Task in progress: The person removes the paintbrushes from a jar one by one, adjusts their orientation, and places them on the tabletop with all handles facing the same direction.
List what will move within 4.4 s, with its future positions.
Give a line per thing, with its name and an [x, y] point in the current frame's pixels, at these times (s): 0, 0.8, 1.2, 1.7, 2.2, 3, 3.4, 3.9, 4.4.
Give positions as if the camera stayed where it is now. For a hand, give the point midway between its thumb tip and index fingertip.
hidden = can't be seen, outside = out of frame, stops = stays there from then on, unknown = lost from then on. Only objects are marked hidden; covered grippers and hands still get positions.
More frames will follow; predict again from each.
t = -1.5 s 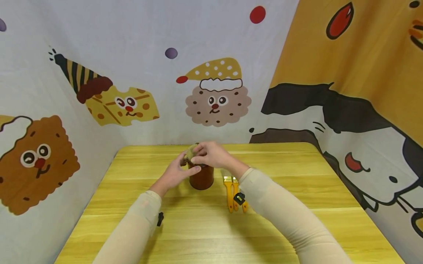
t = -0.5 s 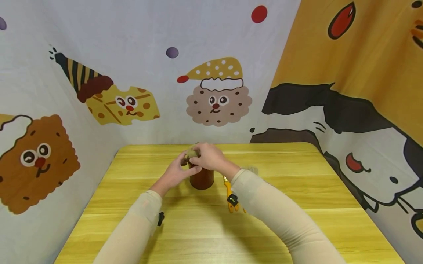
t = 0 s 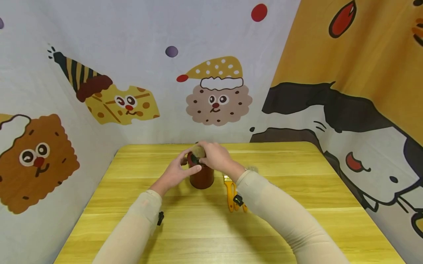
wide paintbrush with yellow handle: [199, 156] [211, 140] [226, 136] [242, 156] [256, 168] [259, 184] [253, 188] [249, 186] [249, 186]
right hand: [198, 153] [213, 125] [232, 118] [244, 139] [254, 152] [252, 167] [246, 173] [242, 172] [241, 171]

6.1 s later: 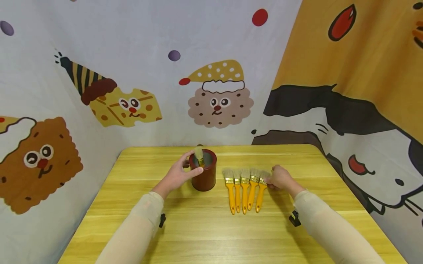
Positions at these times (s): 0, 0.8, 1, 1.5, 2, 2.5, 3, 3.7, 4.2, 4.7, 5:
narrow paintbrush with yellow handle: [200, 160] [200, 160] [200, 160] [200, 160] [199, 158] [202, 156] [202, 156] [201, 155] [209, 142] [252, 136] [275, 148]
right hand: [270, 174] [237, 148] [221, 145] [207, 150] [199, 155] [200, 157] [202, 156] [202, 153] [216, 127] [263, 120] [283, 133]

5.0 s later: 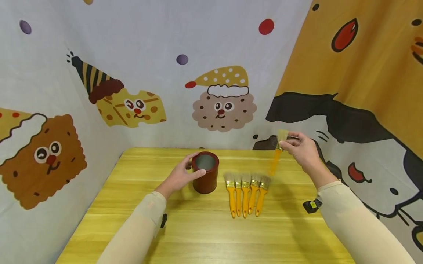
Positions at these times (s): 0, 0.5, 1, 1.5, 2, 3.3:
narrow paintbrush with yellow handle: [278, 153] [296, 173] [296, 184] [283, 193] [273, 197] [271, 196]
right hand: [286, 138] [305, 159] [303, 170] [291, 179] [278, 184] [276, 184]

